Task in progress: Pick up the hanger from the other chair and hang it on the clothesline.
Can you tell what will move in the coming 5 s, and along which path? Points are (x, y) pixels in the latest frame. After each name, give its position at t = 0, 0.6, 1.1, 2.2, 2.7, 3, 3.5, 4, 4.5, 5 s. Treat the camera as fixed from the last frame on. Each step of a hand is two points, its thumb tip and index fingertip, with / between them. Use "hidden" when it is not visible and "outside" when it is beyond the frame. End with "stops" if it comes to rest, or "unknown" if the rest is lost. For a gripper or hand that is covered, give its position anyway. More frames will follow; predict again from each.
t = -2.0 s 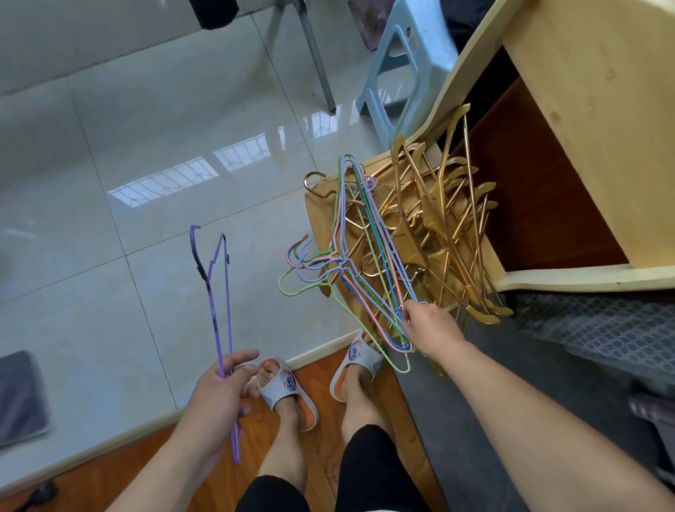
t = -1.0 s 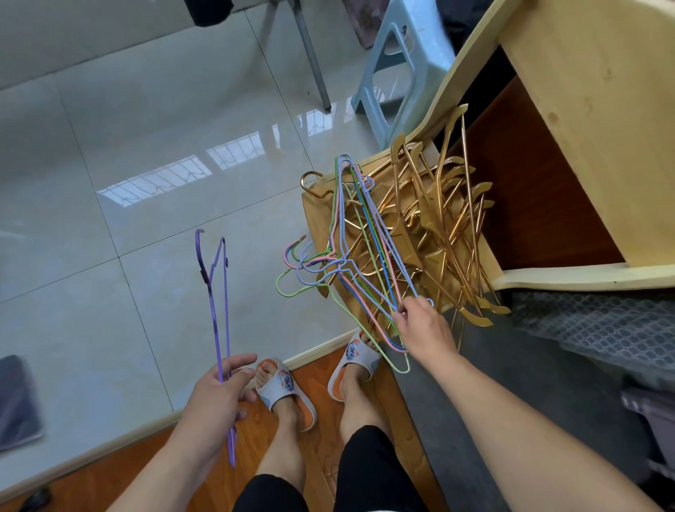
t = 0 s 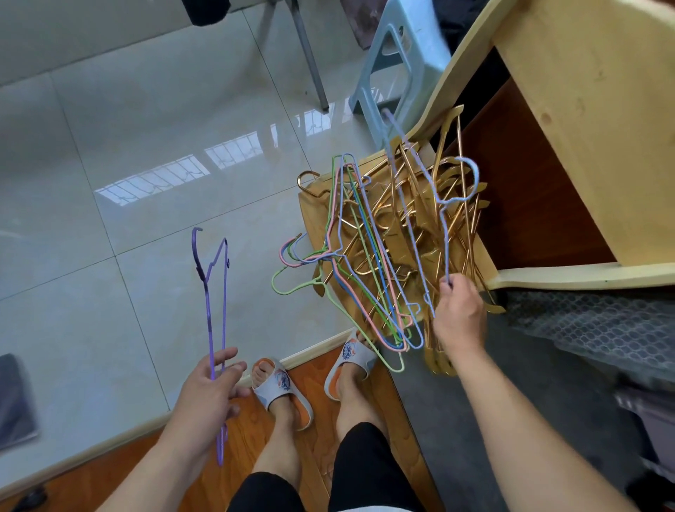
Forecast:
purple wire hanger: (216, 329) (115, 262) outside hidden hidden hidden hidden hidden hidden hidden
lavender-blue wire hanger: (424, 211) (431, 125) outside hidden hidden hidden hidden hidden hidden hidden
left hand: (240, 361)/(240, 347) (166, 334)/(148, 280) outside unknown
right hand: (448, 283)/(442, 285) (412, 258)/(404, 162) (139, 219)/(110, 220) unknown

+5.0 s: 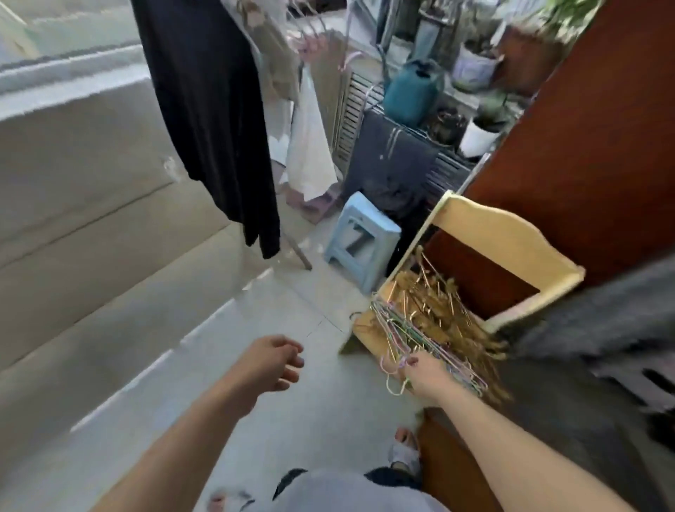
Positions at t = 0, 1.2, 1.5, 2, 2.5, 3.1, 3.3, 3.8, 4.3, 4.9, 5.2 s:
light blue wire hanger: hidden (420, 345) (424, 344) (426, 325) (387, 385) (371, 415) (373, 413) (378, 411) (385, 393) (348, 391) (197, 443)
pink wire hanger: hidden (434, 347) (434, 347) (434, 347) (434, 347) (422, 348) (421, 348) (423, 345) (439, 329) (394, 300) (266, 292)
left hand: (290, 352)/(300, 354) (417, 427)/(423, 423) (423, 414)/(430, 412) (457, 390)/(447, 391) (419, 406)/(410, 408) (401, 432)/(402, 439) (403, 431)/(404, 438) (408, 429)/(408, 436) (422, 418)/(408, 422) (383, 436)/(363, 391) (222, 471)/(203, 434)
right hand: (401, 366)/(405, 368) (478, 390)/(464, 358) (478, 381)/(467, 362) (480, 398)/(457, 371) (448, 408)/(439, 403) (461, 395)/(464, 369) (462, 394)/(464, 372) (468, 391)/(467, 370) (493, 391)/(487, 366) (447, 337)/(437, 345) (328, 318)/(319, 331)

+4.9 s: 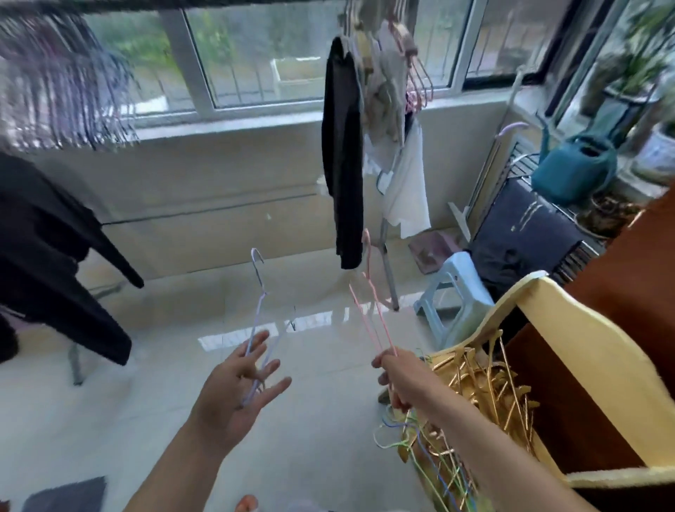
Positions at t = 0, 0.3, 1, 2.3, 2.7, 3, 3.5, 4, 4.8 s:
light blue wire hanger: (264, 333) (159, 286) (112, 123) (93, 74) (93, 74) (93, 74) (93, 74) hidden hidden
pink wire hanger: (376, 317) (273, 252) (236, 143) (193, 107) (143, 82) (136, 89) (135, 104) (135, 104) hidden
left hand: (259, 374)/(271, 338) (152, 299)/(163, 282) (98, 126)/(113, 122) (77, 115)/(84, 108) (9, 117)/(28, 112) (6, 118)/(22, 112) (65, 138)/(80, 134) (204, 264)/(215, 262) (337, 441)/(343, 447)
right hand: (384, 361)/(375, 365) (275, 270)/(270, 280) (218, 135)/(202, 135) (179, 104)/(160, 104) (128, 83)/(120, 93) (113, 94)/(113, 105) (147, 121)/(166, 115) (265, 258)/(269, 258) outside

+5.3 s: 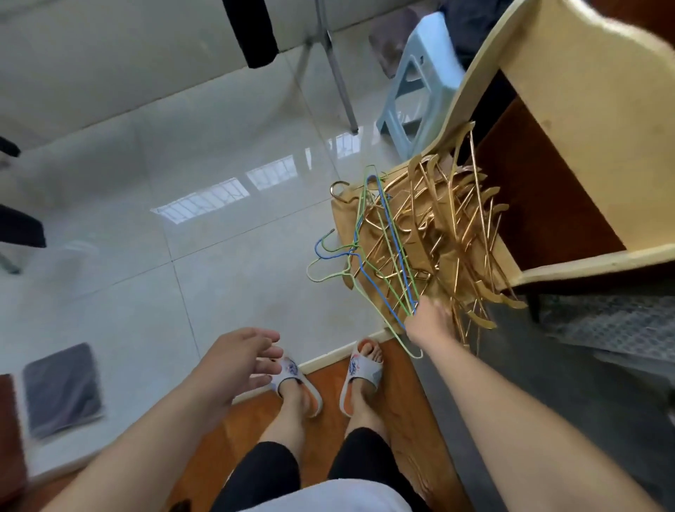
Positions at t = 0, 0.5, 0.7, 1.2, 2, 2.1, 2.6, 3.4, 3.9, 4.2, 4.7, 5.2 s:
green wire hanger: (385, 251) (382, 246) (383, 245) (388, 233) (212, 299) (214, 305) (223, 304) (209, 275) (10, 165) outside outside outside
bright blue wire hanger: (380, 254) (380, 254) (380, 254) (380, 254) (377, 251) (376, 251) (376, 249) (391, 202) (69, 52) outside outside hidden
left hand: (264, 340)/(278, 340) (270, 344)/(283, 343) (270, 349)/(283, 349) (303, 341)/(314, 341) (245, 340)/(244, 344) (246, 344)/(245, 349) (253, 342)/(253, 350) (239, 314)/(239, 325) outside outside unknown
right hand: (410, 317)/(420, 301) (404, 312)/(422, 300) (405, 313)/(420, 304) (404, 319)/(418, 303) (396, 315)/(410, 291) (395, 321)/(411, 290) (392, 318)/(413, 299) (395, 305)/(413, 279) (173, 157)/(191, 167) outside outside outside

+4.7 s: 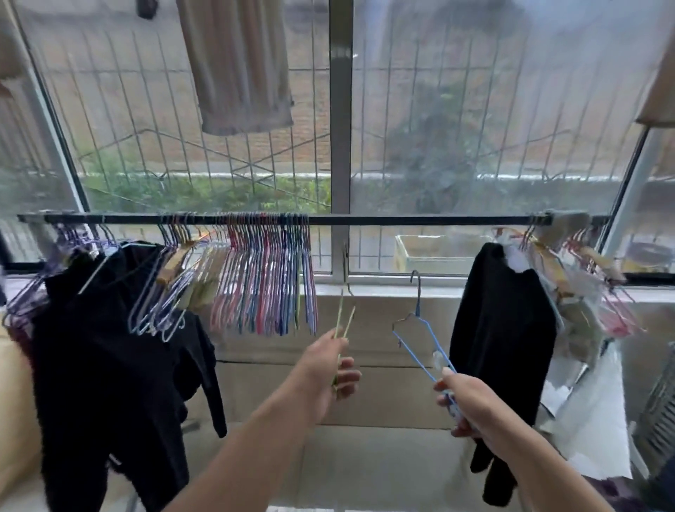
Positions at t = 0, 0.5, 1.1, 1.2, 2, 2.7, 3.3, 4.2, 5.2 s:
green wire hanger: (343, 322) (326, 253) (316, 277) (314, 277) (313, 274) (313, 274) hidden hidden hidden
bright blue wire hanger: (425, 354) (407, 303) (386, 291) (382, 283) (329, 259) (337, 298) hidden hidden hidden
left hand: (344, 341)/(351, 331) (343, 260)/(340, 260) (342, 300)/(324, 284) (334, 307)/(320, 292) (281, 326)/(281, 322) outside outside outside outside
right hand: (445, 372)/(435, 390) (425, 320)/(417, 339) (405, 309)/(397, 324) (400, 301)/(395, 318) (320, 290)/(332, 294) (460, 505)/(460, 509) outside outside outside

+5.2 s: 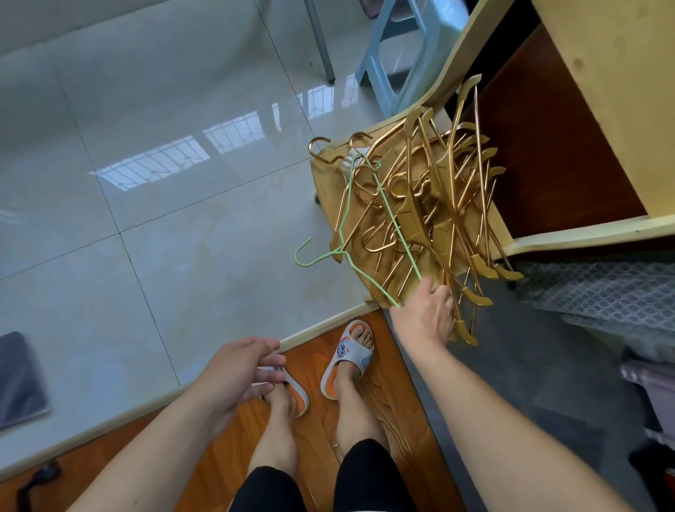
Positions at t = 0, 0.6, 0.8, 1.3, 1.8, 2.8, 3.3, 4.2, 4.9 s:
pale green wire hanger: (374, 241) (387, 237) (390, 237) (393, 238) (397, 232) (358, 213) (291, 223) (239, 245) (180, 235)
gold metal hanger: (424, 216) (424, 216) (424, 216) (424, 216) (424, 216) (424, 216) (424, 216) (405, 224) (443, 169)
left hand: (268, 343)/(280, 345) (275, 334)/(286, 337) (280, 333)/(289, 336) (286, 338)/(295, 341) (283, 343)/(293, 345) (372, 269)/(371, 256) (316, 275)/(328, 263) (245, 296)/(260, 283) (186, 284)/(214, 268)
right hand: (397, 305)/(425, 284) (412, 299)/(441, 277) (418, 298)/(443, 274) (420, 301)/(451, 279) (414, 277)/(462, 249) (406, 238)/(400, 234) (329, 279)/(323, 284) (436, 290)/(446, 275) (460, 269)/(458, 280)

